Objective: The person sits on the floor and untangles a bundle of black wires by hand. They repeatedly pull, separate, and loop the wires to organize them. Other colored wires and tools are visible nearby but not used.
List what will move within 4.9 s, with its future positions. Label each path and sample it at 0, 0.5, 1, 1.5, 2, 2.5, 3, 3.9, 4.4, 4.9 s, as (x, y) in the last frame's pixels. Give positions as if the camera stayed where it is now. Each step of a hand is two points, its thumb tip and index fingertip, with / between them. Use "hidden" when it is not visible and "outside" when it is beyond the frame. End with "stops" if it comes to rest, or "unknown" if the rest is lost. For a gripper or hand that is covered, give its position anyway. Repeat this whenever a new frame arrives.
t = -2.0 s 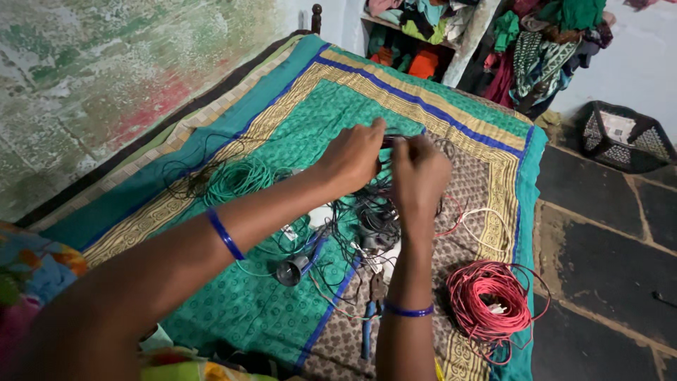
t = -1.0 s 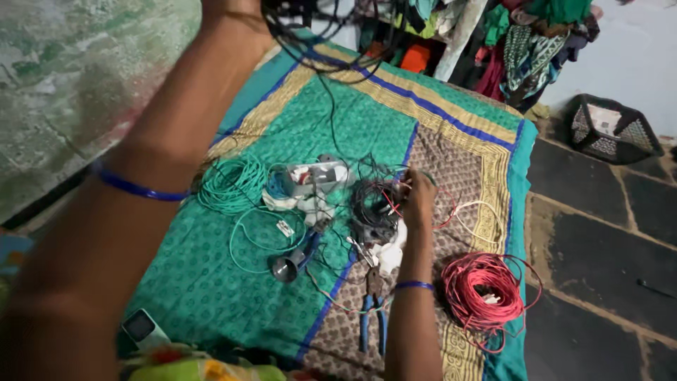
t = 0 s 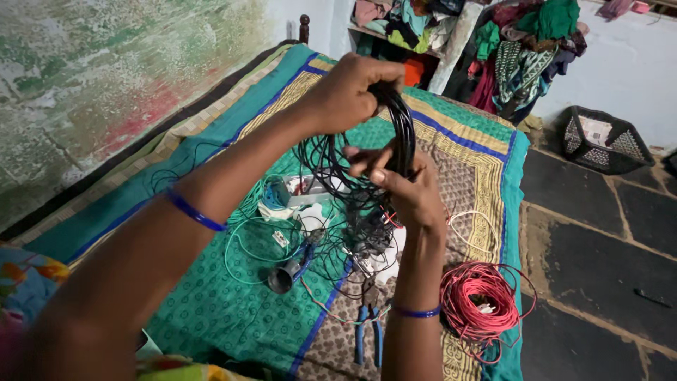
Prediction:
tangled coil of thin black wire: (360, 143) (470, 150) (627, 214) (580, 175) (461, 169) (475, 164) (379, 186) (583, 176) (583, 158) (575, 151)
left hand: (375, 95)/(393, 92) (381, 138)/(398, 145) (305, 236)/(301, 232) (269, 6)/(269, 16) (294, 77)/(291, 76) (345, 88)/(336, 86) (336, 5)/(323, 4) (261, 106)/(257, 114) (178, 113)/(169, 106) (421, 207)/(417, 231)
right hand: (375, 171)/(377, 166) (572, 150)/(529, 164) outside (671, 206)/(652, 199) (542, 156)/(508, 166) (475, 140)/(473, 149) (399, 165)/(395, 187) (664, 205)/(636, 206) (662, 191)/(632, 196) (660, 175)/(610, 180)

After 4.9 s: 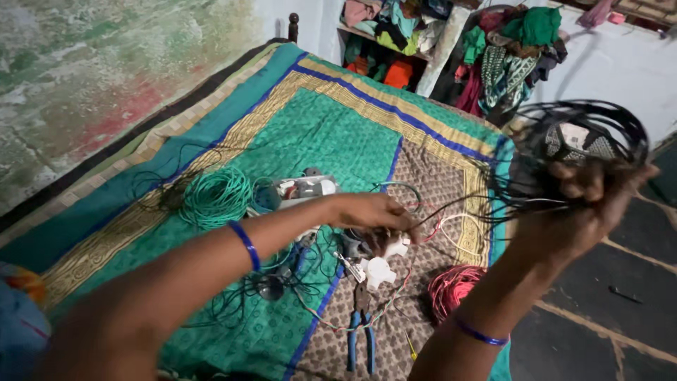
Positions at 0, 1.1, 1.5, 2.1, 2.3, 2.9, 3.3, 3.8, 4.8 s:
tangled coil of thin black wire: (571, 159) (458, 164) (397, 188) (570, 164) (566, 161) (403, 180) (413, 173) (461, 164) (561, 197)
left hand: (417, 213)/(413, 237) (416, 185)/(418, 180) (422, 138)/(408, 129) (360, 173)/(354, 172) (365, 187)/(361, 190) (407, 160)/(398, 145) (371, 192)/(393, 150) (384, 176)/(384, 173) (173, 111)/(153, 109)
right hand: (653, 184)/(606, 188) (448, 154)/(446, 157) (412, 167)/(399, 190) (634, 189)/(635, 189) (602, 168)/(573, 177) (420, 161)/(409, 170) (458, 148)/(440, 157) (545, 144)/(524, 161) (631, 207)/(622, 225)

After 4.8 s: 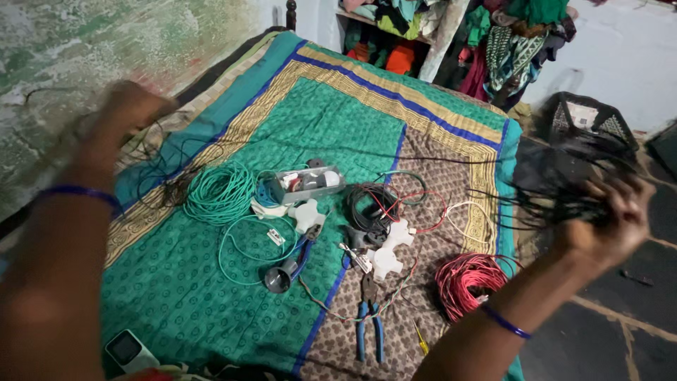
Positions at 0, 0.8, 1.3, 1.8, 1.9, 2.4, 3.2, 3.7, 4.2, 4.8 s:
tangled coil of thin black wire: (573, 185) (426, 176) (529, 167) (405, 178) (384, 184) (451, 172) (537, 172) (548, 178) (501, 162) (462, 157)
left hand: (174, 107)/(154, 105) (387, 54)/(374, 78) (388, 217)/(389, 217) (397, 158)/(413, 155) (399, 154)/(409, 145) (349, 124)/(345, 114) (317, 124)/(312, 128) (270, 92)/(264, 91) (327, 110)/(329, 104) (342, 102)/(355, 71)
right hand: (647, 193)/(638, 212) (475, 156)/(459, 168) (587, 160)/(552, 167) (403, 153)/(393, 165) (407, 151)/(387, 169) (534, 140)/(515, 169) (625, 176)/(612, 199) (626, 186)/(617, 205) (575, 156)/(537, 171) (446, 134)/(449, 150)

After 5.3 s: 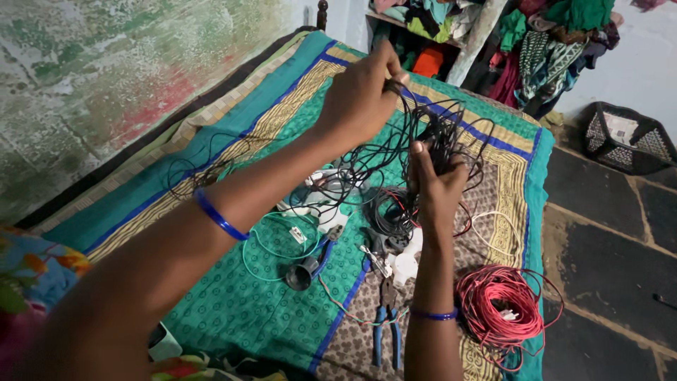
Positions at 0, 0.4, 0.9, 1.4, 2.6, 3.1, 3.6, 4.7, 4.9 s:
tangled coil of thin black wire: (434, 150) (432, 148) (421, 146) (418, 160) (603, 191) (551, 185) (543, 193) (482, 172) (476, 163)
left hand: (402, 79)/(391, 69) (405, 85)/(401, 78) (423, 118)/(428, 88) (354, 64)/(334, 69) (332, 79)/(334, 56) (349, 67)/(382, 144) (379, 108)/(395, 142) (392, 157)/(409, 127) (409, 175)/(410, 136)
right hand: (416, 144)/(416, 151) (393, 150)/(407, 148) (414, 153)/(416, 150) (452, 174)/(445, 164) (639, 172)/(626, 178) (639, 173)/(620, 189) (621, 173)/(603, 184) (490, 138)/(481, 158) (482, 130)/(467, 150)

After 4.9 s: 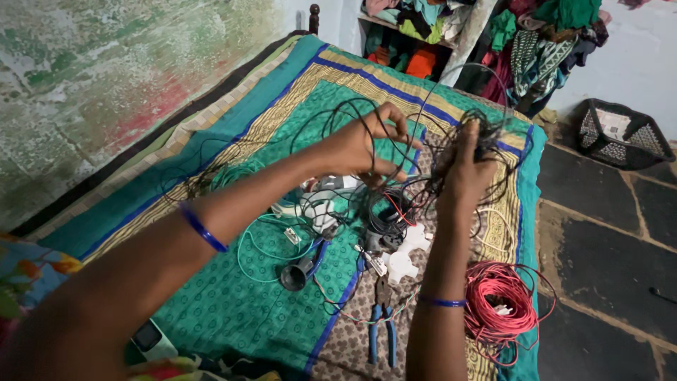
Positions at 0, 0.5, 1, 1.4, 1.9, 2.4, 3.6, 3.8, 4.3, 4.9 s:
tangled coil of thin black wire: (465, 159) (414, 163) (402, 163) (404, 167) (379, 167) (344, 145) (328, 78) (314, 107) (372, 83) (338, 142)
left hand: (399, 173)/(399, 134) (401, 148)/(416, 122) (399, 135)/(412, 130) (415, 168)/(394, 125) (392, 154)/(359, 136) (354, 112)/(343, 115) (345, 18)/outside (355, 78)/(337, 37) (421, 53)/(420, 9) (359, 115)/(358, 95)
right hand: (471, 127)/(457, 146) (404, 142)/(395, 160) (409, 163)/(400, 154) (399, 169)/(397, 171) (354, 175)/(361, 169) (353, 156)/(354, 155) (433, 182)/(435, 192) (436, 165)/(464, 158) (398, 81)/(416, 9) (354, 153)/(353, 125)

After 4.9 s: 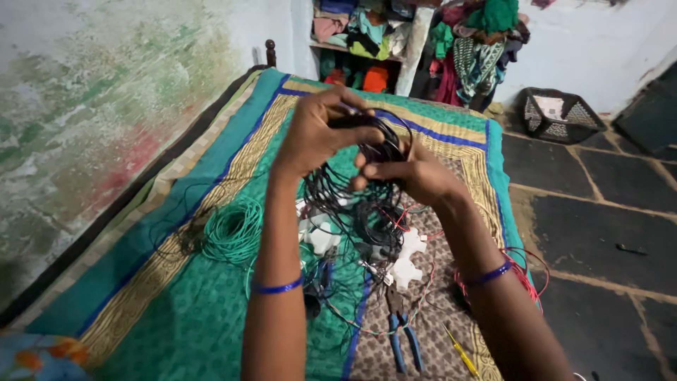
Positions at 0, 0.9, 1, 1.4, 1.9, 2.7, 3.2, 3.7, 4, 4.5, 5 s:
tangled coil of thin black wire: (358, 161) (525, 107) (572, 95) (582, 112) (558, 123) (543, 100) (491, 97) (404, 212) (400, 209) (521, 147) (566, 89)
left hand: (376, 134)/(369, 117) (379, 241)/(375, 236) (373, 232)/(369, 237) (286, 174)/(291, 178) (317, 214)/(310, 200) (396, 242)/(394, 230) (394, 222)/(391, 220) (376, 192)/(375, 189) (364, 183)/(362, 179) (352, 191)/(362, 194) (386, 212)/(403, 188)
right hand: (372, 169)/(366, 144) (589, 97)/(564, 121) (641, 96)/(611, 116) (663, 126)/(640, 133) (612, 129)/(584, 144) (613, 102)/(577, 116) (493, 100)/(496, 101) (393, 188)/(399, 190) (400, 182)/(403, 190) (560, 117)/(552, 127) (600, 115)/(602, 95)

